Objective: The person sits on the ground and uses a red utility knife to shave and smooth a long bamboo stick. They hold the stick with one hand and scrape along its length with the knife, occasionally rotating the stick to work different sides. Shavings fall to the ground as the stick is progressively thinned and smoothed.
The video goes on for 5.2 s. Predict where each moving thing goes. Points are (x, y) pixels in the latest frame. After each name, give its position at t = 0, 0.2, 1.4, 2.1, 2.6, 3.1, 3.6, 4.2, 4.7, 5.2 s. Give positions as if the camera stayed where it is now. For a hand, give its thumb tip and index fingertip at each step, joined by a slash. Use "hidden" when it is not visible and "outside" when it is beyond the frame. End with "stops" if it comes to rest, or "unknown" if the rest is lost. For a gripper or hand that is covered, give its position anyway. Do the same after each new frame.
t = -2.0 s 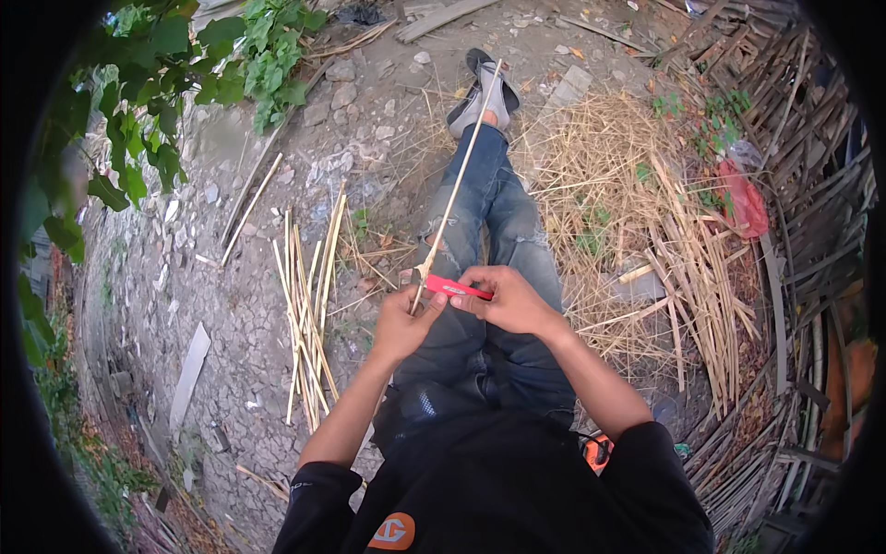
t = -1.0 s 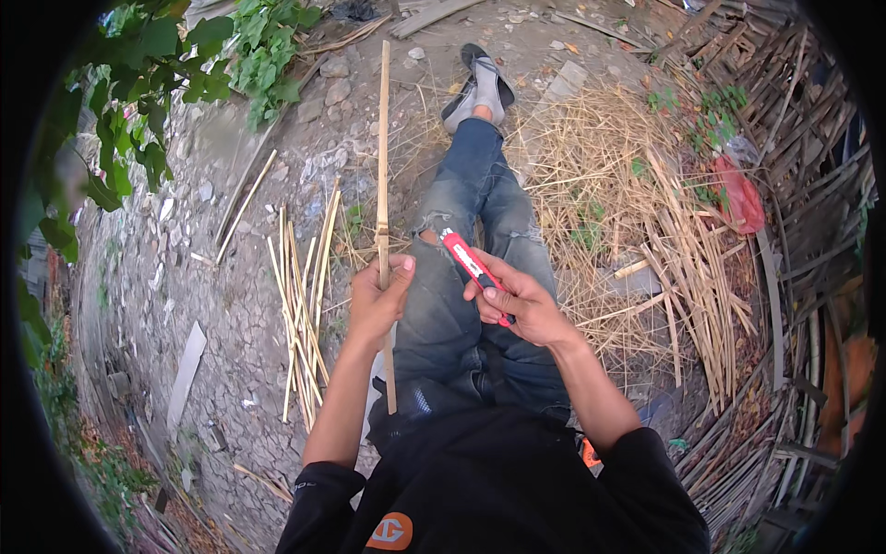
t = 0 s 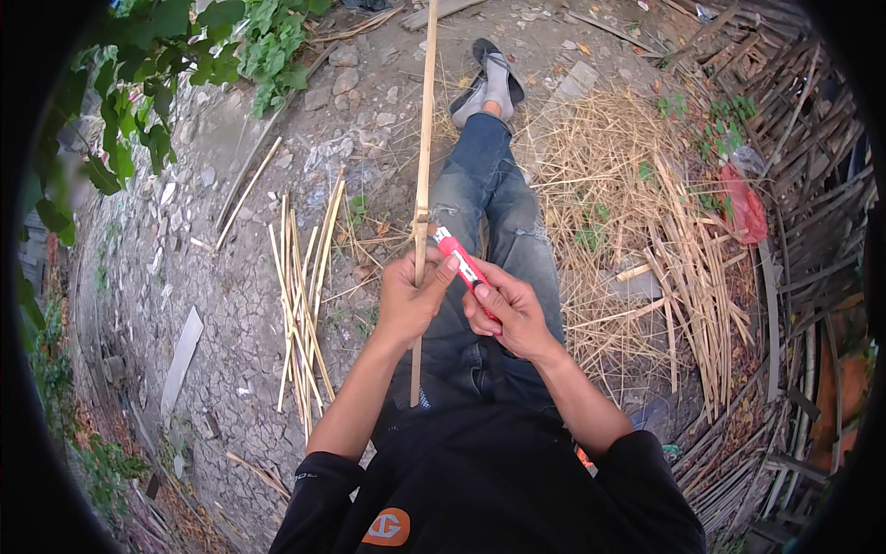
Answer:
long bamboo stick: (421, 216) (418, 216) (432, 218) (424, 222) (401, 216) (411, 213) (409, 212) (408, 214) (409, 213) (419, 213)
red utility knife: (464, 269) (460, 268) (457, 271) (449, 274) (438, 268) (448, 262) (448, 262) (447, 263) (444, 258) (455, 254)
left hand: (454, 259)/(451, 261) (451, 257)/(450, 262) (467, 276)/(458, 278) (467, 274)/(447, 288) (446, 269)/(437, 275) (445, 254)/(446, 275) (442, 252)/(443, 276) (448, 257)/(446, 271) (451, 261)/(443, 277) (463, 271)/(457, 274)
right hand: (481, 289)/(462, 257) (479, 294)/(460, 257) (470, 297)/(459, 251) (462, 308)/(450, 256) (466, 291)/(453, 257) (472, 286)/(445, 289) (468, 292)/(441, 285) (467, 289)/(444, 291) (466, 291)/(447, 300) (470, 285)/(454, 293)

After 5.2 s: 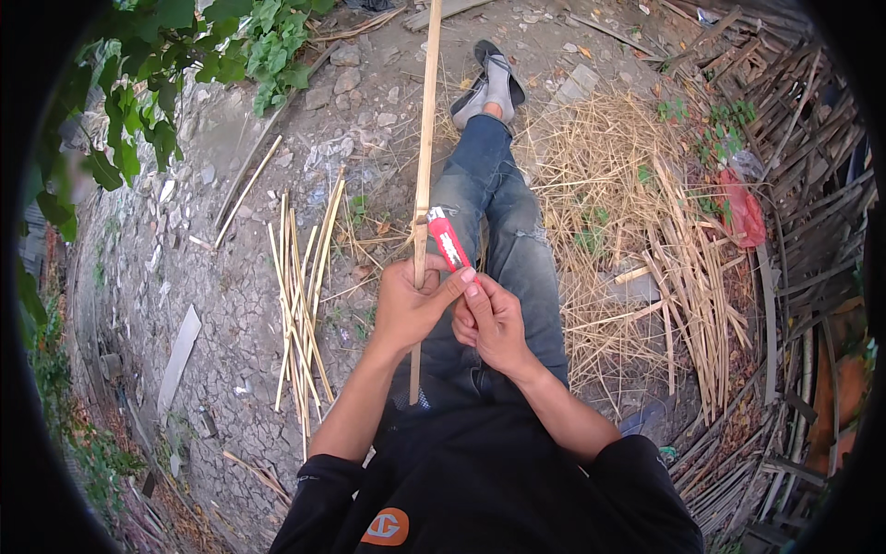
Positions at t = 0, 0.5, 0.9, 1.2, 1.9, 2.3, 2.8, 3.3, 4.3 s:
long bamboo stick: (421, 213) (415, 214) (415, 215) (400, 217) (429, 230) (439, 237) (443, 238) (447, 241) (439, 253)
red utility knife: (455, 255) (450, 257) (447, 257) (463, 268) (456, 273) (461, 278) (462, 275) (468, 287) (451, 294)
left hand: (464, 271)/(458, 274) (462, 270)/(456, 277) (456, 272)/(452, 274) (391, 243)/(412, 238) (413, 257)/(435, 258) (447, 277)/(438, 277) (437, 271)/(438, 269) (455, 280)/(448, 287) (445, 292)/(438, 310)
right hand: (471, 285)/(454, 293) (466, 291)/(450, 295) (464, 296)/(442, 288) (484, 287)/(460, 276) (459, 292)/(480, 286) (460, 293)/(477, 291) (461, 289)/(473, 293) (462, 293)/(459, 299) (447, 311)/(452, 312)

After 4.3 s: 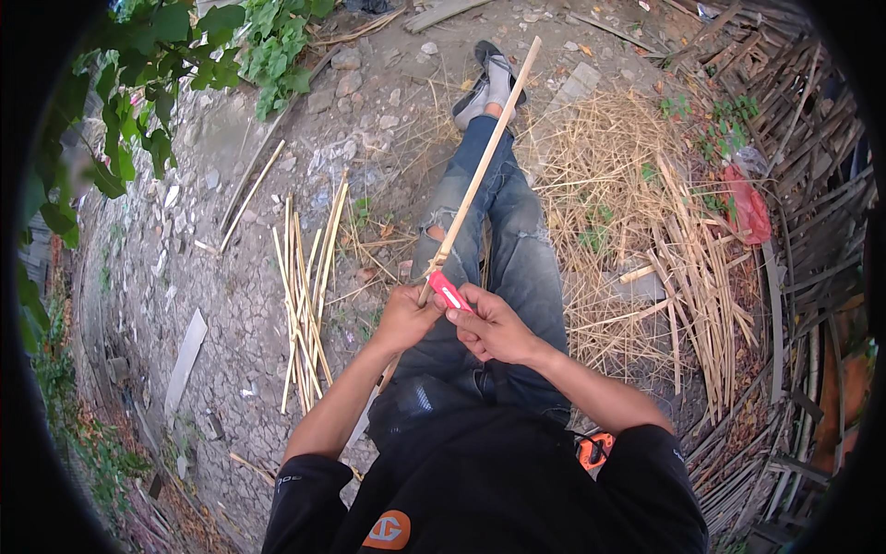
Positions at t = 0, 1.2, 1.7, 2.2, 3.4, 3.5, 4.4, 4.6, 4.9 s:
long bamboo stick: (442, 255) (480, 268) (484, 277) (463, 267) (412, 256) (416, 250) (469, 303) (427, 250) (459, 236)
red utility knife: (453, 296) (492, 293) (505, 256) (681, 206) (595, 187) (577, 196) (621, 166) (536, 237) (487, 269)
left hand: (448, 294)/(441, 313) (457, 296)/(464, 284) (462, 305)/(461, 294) (451, 297)/(447, 284) (401, 297)/(408, 283) (407, 289)/(413, 273) (443, 332)/(446, 309) (423, 303)/(421, 280) (448, 287)/(445, 263)
right hand: (449, 313)/(454, 315) (490, 285)/(478, 267) (477, 267)/(487, 270) (654, 192)/(671, 188) (593, 184)/(594, 205) (571, 195)/(576, 214) (583, 163)/(583, 188) (531, 240)/(544, 248) (477, 278)/(503, 281)

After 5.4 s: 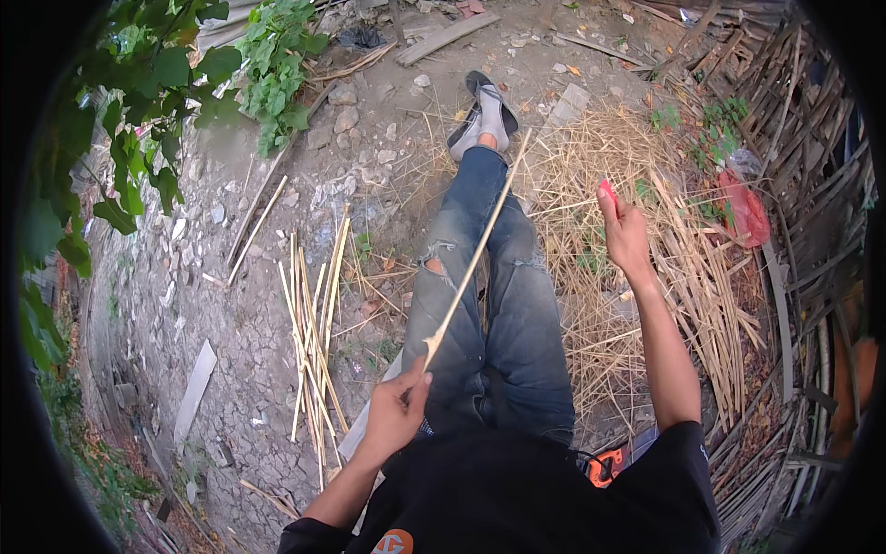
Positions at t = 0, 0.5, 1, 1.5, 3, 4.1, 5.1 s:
long bamboo stick: (439, 335) (452, 266) (453, 330) (452, 274) (437, 275) (439, 299) (422, 348)
red utility knife: (609, 198) (475, 293) (580, 192) (469, 304) (483, 242) (541, 198) (641, 186)
left hand: (427, 373)/(424, 353) (440, 316)/(437, 294) (436, 366)/(437, 347) (440, 317)/(442, 296) (421, 329)/(419, 310) (419, 341)/(422, 321) (398, 385)/(402, 364)
right hand: (585, 193)/(588, 223) (465, 304)/(492, 307) (568, 186)/(579, 215) (458, 311)/(488, 311) (486, 223)/(504, 244) (541, 198)/(548, 222) (639, 178)/(632, 214)

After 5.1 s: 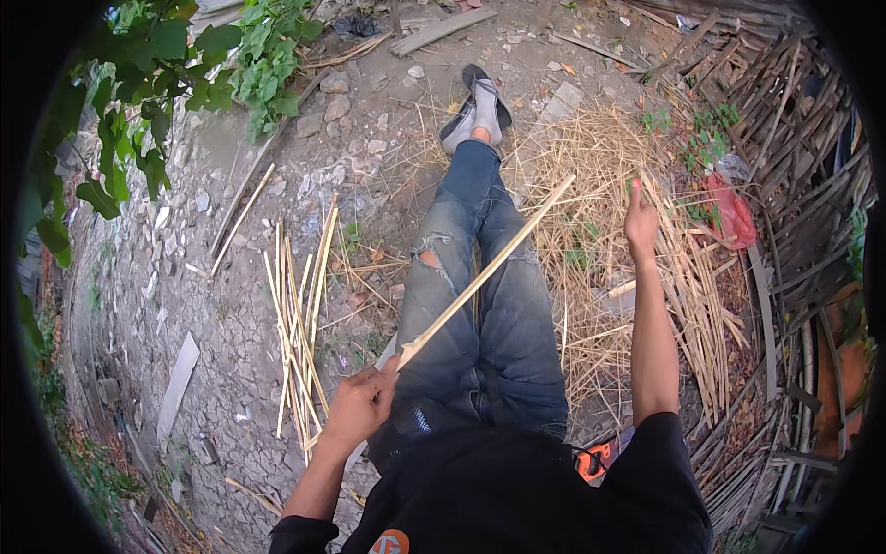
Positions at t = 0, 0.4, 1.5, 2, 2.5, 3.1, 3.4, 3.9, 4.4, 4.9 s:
long bamboo stick: (417, 343) (430, 303) (437, 305) (430, 305) (419, 299) (418, 327) (426, 303) (462, 290) (458, 286) (414, 337)
red utility knife: (637, 188) (515, 269) (528, 240) (501, 281) (519, 267) (624, 194) (601, 211) (498, 276) (494, 277) (647, 191)
left hand: (392, 381)/(396, 359) (413, 344)/(410, 328) (415, 345)/(416, 329) (406, 340)/(411, 321) (391, 338)/(399, 316) (380, 360)/(394, 334) (393, 345)/(403, 320) (443, 330)/(440, 306) (439, 325)/(436, 307) (401, 362)/(402, 348)
right hand: (635, 181)/(626, 215) (506, 269)/(523, 282) (523, 233)/(538, 256) (506, 269)/(522, 280) (509, 270)/(525, 283) (620, 192)/(612, 224) (587, 202)/(577, 224) (472, 277)/(476, 280) (488, 272)/(508, 280) (641, 191)/(633, 230)

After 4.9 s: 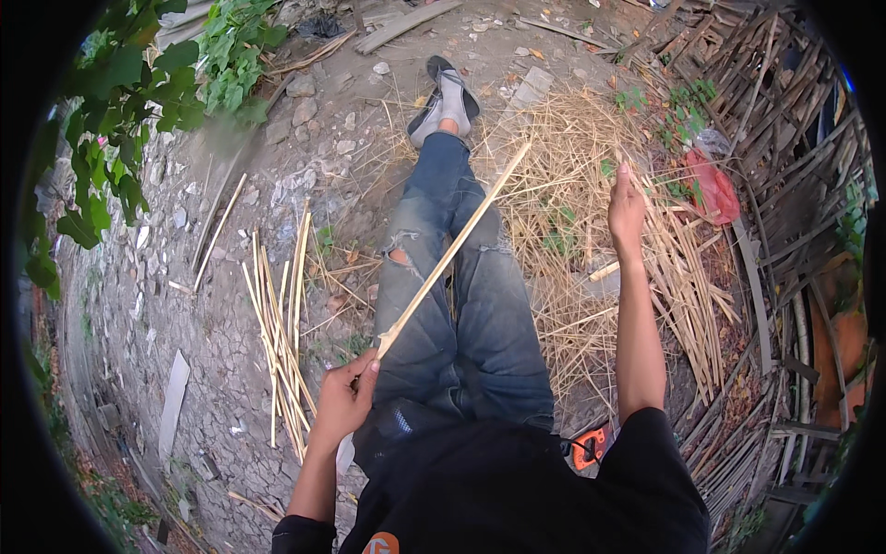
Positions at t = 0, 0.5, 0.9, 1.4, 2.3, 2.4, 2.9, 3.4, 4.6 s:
long bamboo stick: (389, 337) (421, 290) (381, 345) (430, 295) (424, 301) (433, 296) (424, 317) (434, 295) (452, 279)
red utility knife: (622, 169) (454, 285) (621, 180) (482, 264) (527, 244) (479, 284) (583, 203) (468, 291) (478, 278)
left hand: (378, 363)/(378, 348) (405, 330)/(403, 315) (370, 376)/(370, 364) (416, 332)/(412, 317) (402, 336)/(406, 335) (414, 328)/(417, 325) (399, 348)/(399, 339) (413, 334)/(409, 324) (438, 325)/(436, 296)
right hand: (615, 170)/(610, 211) (447, 284)/(471, 290) (613, 175)/(607, 215) (475, 265)/(500, 283) (520, 238)/(535, 268) (471, 287)/(498, 300) (556, 198)/(563, 235) (457, 288)/(485, 300) (442, 284)/(446, 291)

